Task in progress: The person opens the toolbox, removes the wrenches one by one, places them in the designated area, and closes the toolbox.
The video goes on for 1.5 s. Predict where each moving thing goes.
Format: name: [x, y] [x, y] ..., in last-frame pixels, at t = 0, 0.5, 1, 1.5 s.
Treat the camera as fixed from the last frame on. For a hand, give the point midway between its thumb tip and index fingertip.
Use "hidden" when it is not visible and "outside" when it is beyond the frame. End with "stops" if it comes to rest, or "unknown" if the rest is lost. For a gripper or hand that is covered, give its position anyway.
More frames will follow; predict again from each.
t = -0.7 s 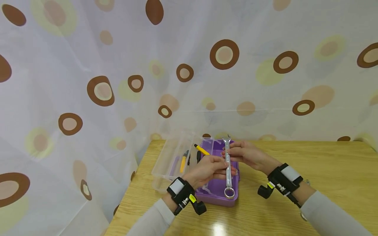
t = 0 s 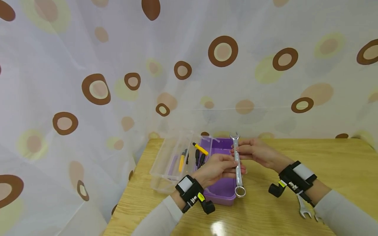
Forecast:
large silver combination wrench: [237, 165] [243, 166] [249, 168] [253, 169]
left hand: [243, 162] [248, 164] [255, 166] [259, 167]
right hand: [236, 148] [241, 148] [247, 149] [251, 150]

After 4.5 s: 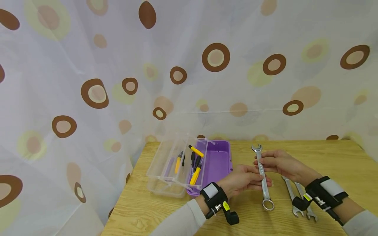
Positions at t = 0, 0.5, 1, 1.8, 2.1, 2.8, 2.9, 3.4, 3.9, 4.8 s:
large silver combination wrench: [263, 178] [266, 179] [270, 181] [274, 185] [276, 187] [277, 190] [278, 191] [278, 192] stops
left hand: [269, 174] [272, 176] [276, 178] [280, 183] [282, 185] [282, 188] [283, 188] [282, 191] [280, 193] [280, 189]
right hand: [260, 158] [262, 159] [265, 161] [269, 166] [271, 167] [272, 171] [273, 171] [275, 173] [277, 174] [278, 173]

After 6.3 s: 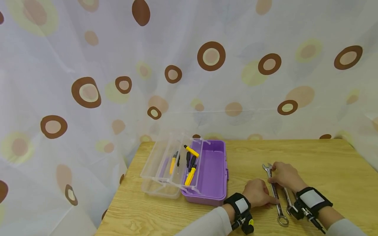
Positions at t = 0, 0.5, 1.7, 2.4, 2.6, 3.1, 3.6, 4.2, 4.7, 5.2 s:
left hand: [275, 198] [272, 191] [214, 152] [158, 154] [146, 156] [142, 167] [150, 172] [157, 174] [150, 171] [149, 173]
right hand: [272, 173] [270, 168] [241, 158] [232, 165] [230, 164] [227, 160] stops

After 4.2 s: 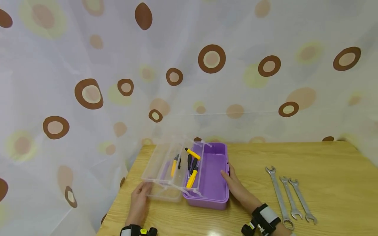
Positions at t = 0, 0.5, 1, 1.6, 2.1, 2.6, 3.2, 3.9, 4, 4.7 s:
left hand: [157, 176] [150, 174] [149, 175] [151, 173] [149, 176] [149, 175] [149, 173] stops

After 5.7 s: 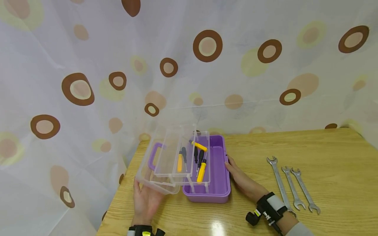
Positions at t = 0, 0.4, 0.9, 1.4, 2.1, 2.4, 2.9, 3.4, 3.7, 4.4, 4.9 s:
left hand: [149, 167] [150, 168] [150, 168] [150, 167] [152, 167] [152, 165] [154, 157] [157, 158] [159, 157] [164, 155] [167, 155]

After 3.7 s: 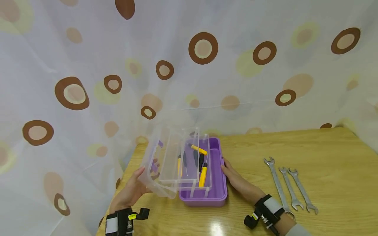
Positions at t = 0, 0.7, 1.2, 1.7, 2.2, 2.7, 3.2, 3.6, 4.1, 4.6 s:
left hand: [157, 161] [162, 158] [165, 158] [168, 158] [169, 158] [171, 156] [174, 157] stops

